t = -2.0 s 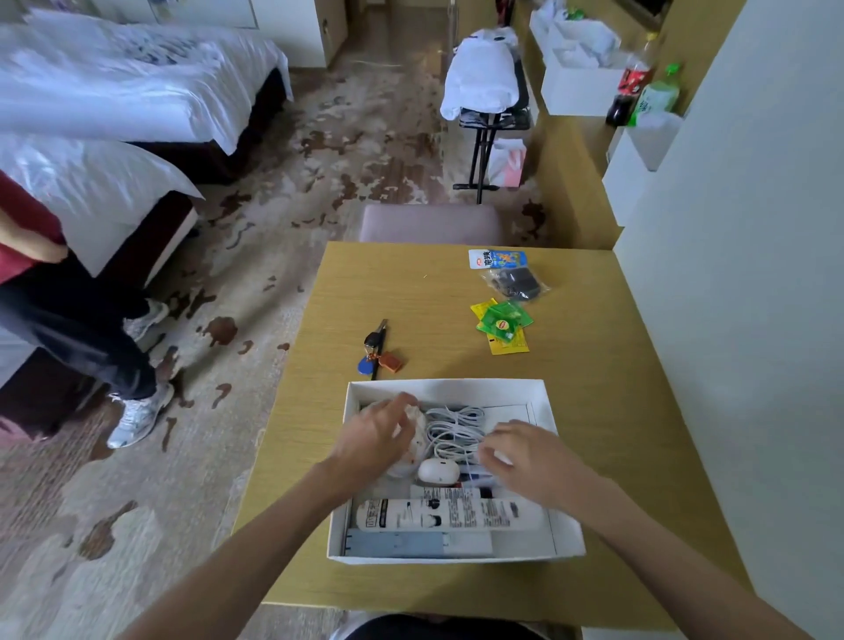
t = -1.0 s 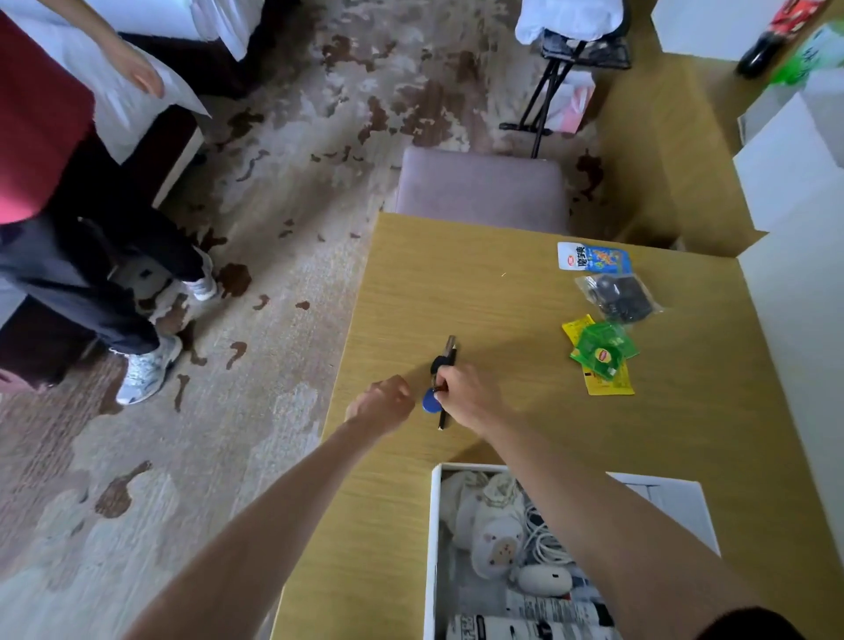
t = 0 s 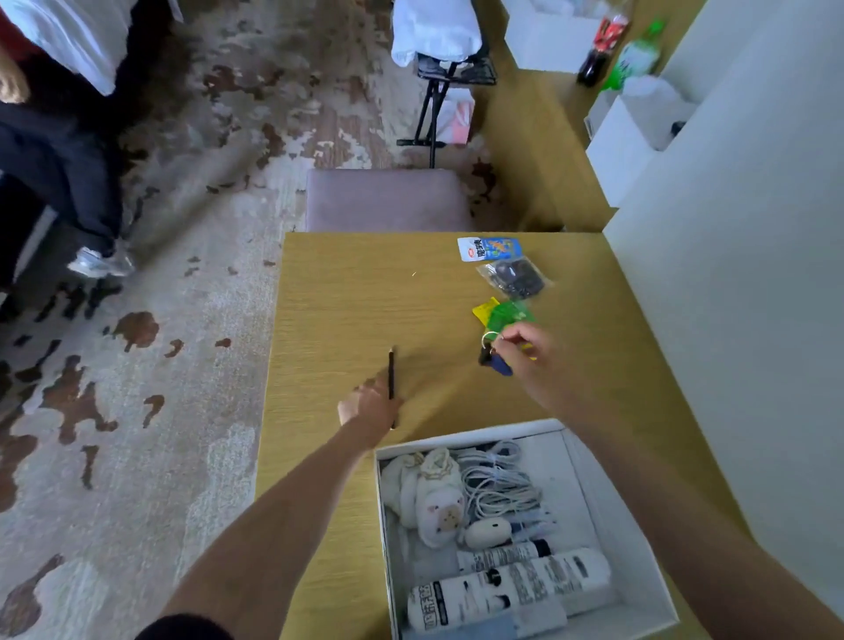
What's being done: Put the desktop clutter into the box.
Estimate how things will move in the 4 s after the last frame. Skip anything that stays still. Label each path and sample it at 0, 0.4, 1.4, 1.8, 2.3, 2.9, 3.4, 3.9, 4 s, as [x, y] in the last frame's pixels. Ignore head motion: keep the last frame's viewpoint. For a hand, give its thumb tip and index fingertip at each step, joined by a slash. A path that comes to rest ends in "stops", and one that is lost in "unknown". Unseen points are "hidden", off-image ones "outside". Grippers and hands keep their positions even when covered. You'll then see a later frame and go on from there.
bunch of keys with blue fob: [494, 355] [545, 425] [456, 552] [458, 572] [465, 568] stops
black pencil: [392, 385] [405, 358] [455, 489] [464, 500] [522, 563] stops
green tea packet: [506, 321] [506, 321] [506, 321] [506, 321] [506, 321] [506, 321] [506, 321] [522, 336] [536, 339]
left hand: [402, 390]/[386, 380] [404, 366]/[397, 373] [430, 516]/[421, 508] [432, 521]/[427, 516] [485, 565]/[483, 555] [504, 402]/[502, 405] [488, 349]/[486, 349] [495, 316]/[470, 306] [499, 321]/[469, 305]
right hand: [497, 344]/[499, 354] [566, 408]/[562, 421] [483, 547]/[455, 544] [489, 582]/[475, 570] [541, 540]/[533, 544] [615, 412]/[598, 417] [539, 345]/[536, 347] [526, 335]/[531, 339] [541, 338]/[544, 343]

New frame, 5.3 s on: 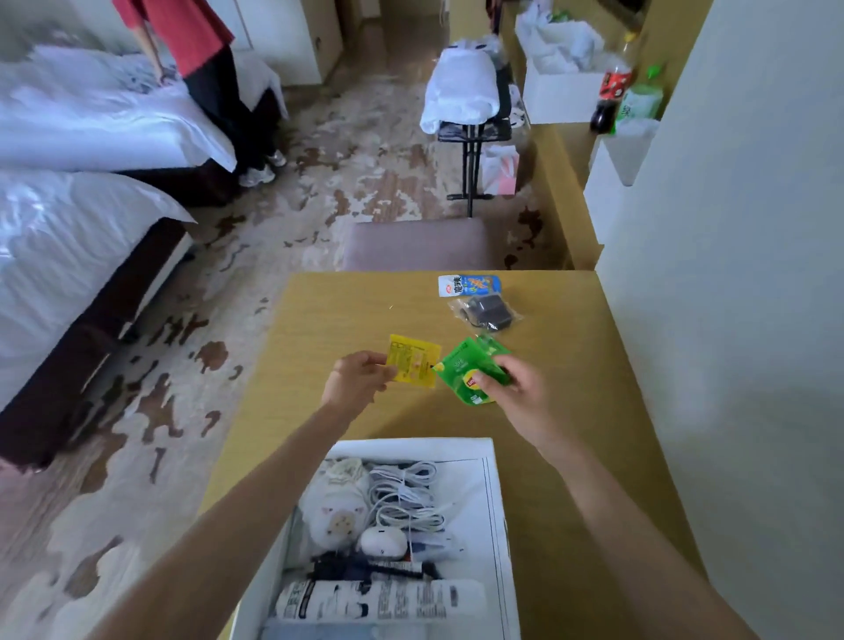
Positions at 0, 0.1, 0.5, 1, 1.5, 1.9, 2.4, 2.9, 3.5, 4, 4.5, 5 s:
green tea packet: [471, 372] [450, 384] [429, 413] [455, 475] [455, 531] [484, 586] [481, 613] [475, 606] stops
yellow tea packet: [413, 360] [406, 369] [410, 421] [437, 479] hidden hidden hidden hidden hidden hidden hidden hidden
green tea packet: [492, 346] [492, 346] [492, 346] [492, 346] [492, 346] [492, 346] [492, 346] [492, 346] [492, 346] [490, 353] [466, 387] [472, 381]
yellow tea packet: [475, 384] [475, 384] [475, 384] [475, 384] [475, 384] [475, 384] [475, 384] [475, 384] [479, 383] [526, 424] [556, 432] [512, 412]
left hand: [397, 372]/[390, 364] [391, 385]/[387, 383] [397, 428]/[399, 426] [421, 489]/[419, 487] [412, 610]/[429, 573] [388, 603]/[400, 576] [390, 601]/[401, 572] [413, 461]/[428, 458] [436, 374]/[446, 373] [476, 376]/[479, 364] [459, 387]/[462, 364] [464, 388]/[471, 398]
right hand: [472, 374]/[475, 375] [450, 384]/[454, 376] [428, 411]/[442, 379] [451, 469]/[449, 456] [448, 517]/[443, 504] [460, 577]/[446, 566] [464, 569]/[460, 574] [496, 435]/[486, 430] [491, 398]/[478, 381] [521, 446]/[530, 412] [555, 441]/[559, 427] [510, 398]/[517, 375]

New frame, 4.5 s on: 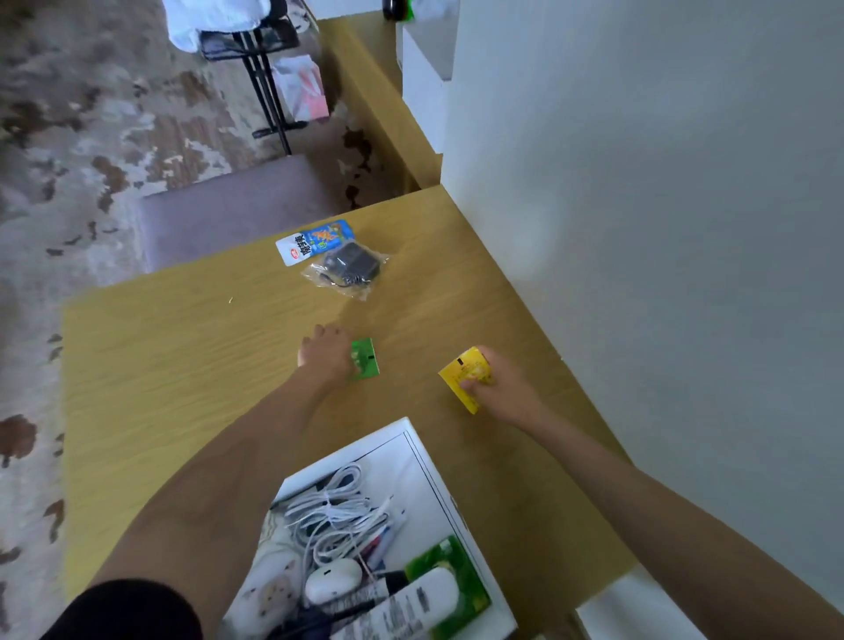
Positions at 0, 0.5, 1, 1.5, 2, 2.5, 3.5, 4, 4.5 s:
green tea packet: [359, 358] [368, 376] [348, 490] hidden hidden hidden hidden hidden hidden
yellow tea packet: [467, 377] [420, 390] [375, 508] [417, 546] [456, 593] [447, 596] stops
black power adapter in clear bag: [348, 267] [348, 267] [348, 267] [348, 267] [348, 267] [348, 267] [347, 268] [374, 294] [416, 321]
blue and white snack packet: [315, 241] [315, 241] [315, 241] [315, 241] [315, 241] [315, 241] [315, 241] [320, 238] [336, 276]
left hand: [351, 363]/[345, 336] [359, 382]/[372, 393] [350, 497]/[348, 519] [384, 636]/[395, 587] outside/[390, 600] [361, 514]/[367, 505] [303, 300]/[310, 296] [305, 244]/[298, 227] [315, 288]/[316, 276]
right hand: [467, 382]/[467, 369] [416, 378]/[414, 346] [360, 510]/[345, 482] [405, 531]/[406, 508] [437, 546]/[441, 541] [429, 453]/[382, 439] [353, 265]/[373, 256] [367, 308]/[378, 286] [403, 336]/[428, 309]

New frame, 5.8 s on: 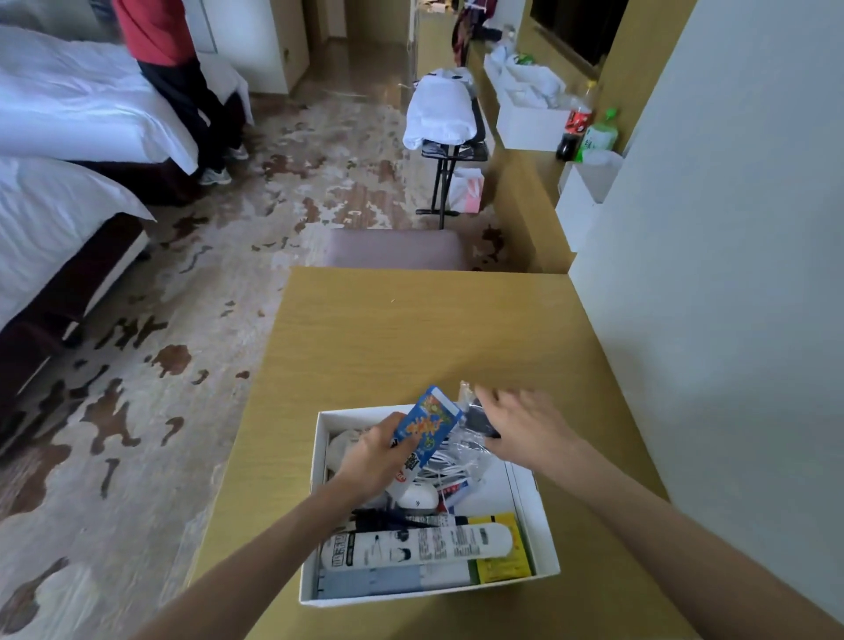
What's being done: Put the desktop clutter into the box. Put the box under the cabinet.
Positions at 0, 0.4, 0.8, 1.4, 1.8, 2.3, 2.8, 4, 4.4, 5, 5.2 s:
white cardboard box: [425, 501] [425, 501] [425, 501] [425, 501] [425, 501] [425, 501] [425, 501] [435, 492] [415, 487] [244, 505] [76, 569]
black power adapter in clear bag: [475, 422] [471, 411] [465, 424] [471, 448] [472, 461] [469, 465] [470, 458] stops
blue and white snack packet: [422, 430] [415, 426] [409, 433] [402, 429] [405, 427] [403, 427] [405, 442] [389, 509] stops
left hand: [415, 431]/[413, 427] [405, 425]/[408, 424] [399, 432]/[402, 434] [396, 429]/[399, 431] [398, 426]/[401, 427] [398, 426]/[401, 426] [400, 442]/[409, 433] [320, 480]/[316, 440] [315, 501]/[313, 487] outside outside
right hand: [488, 428]/[479, 390] [483, 419]/[480, 386] [491, 423]/[468, 394] [481, 462]/[468, 413] [472, 471]/[467, 420] [495, 466]/[458, 414] [435, 437]/[446, 391] [514, 474]/[526, 439] [525, 497]/[529, 512] [338, 453]/[339, 464] [135, 489]/[131, 500]

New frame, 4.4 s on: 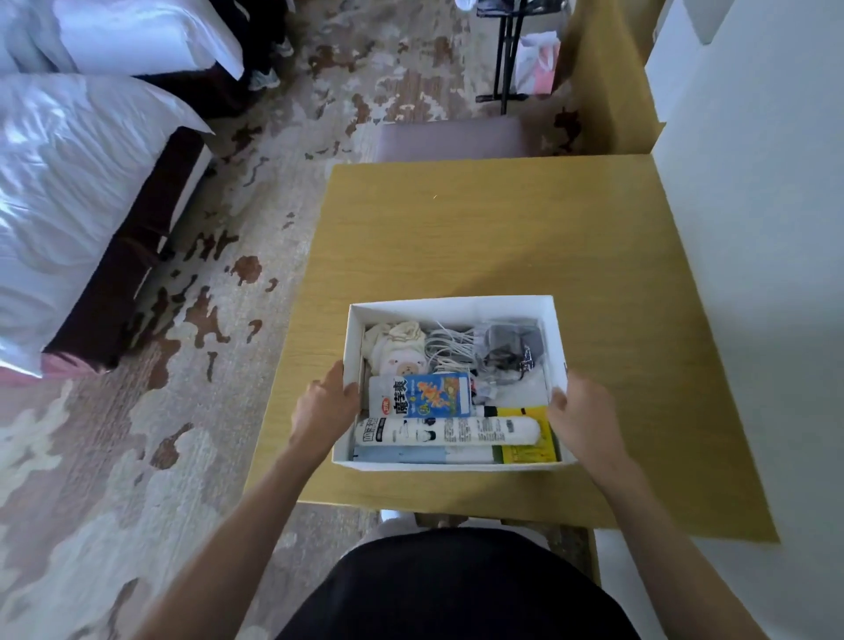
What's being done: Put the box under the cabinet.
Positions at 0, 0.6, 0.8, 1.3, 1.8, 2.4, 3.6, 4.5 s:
white cardboard box: [455, 383] [248, 406] [73, 468] outside outside outside outside outside
left hand: [350, 384]/[349, 374] [154, 478]/[151, 489] outside outside outside outside outside outside
right hand: [559, 393]/[562, 406] [366, 342]/[363, 350] [196, 365]/[190, 373] outside outside outside outside outside

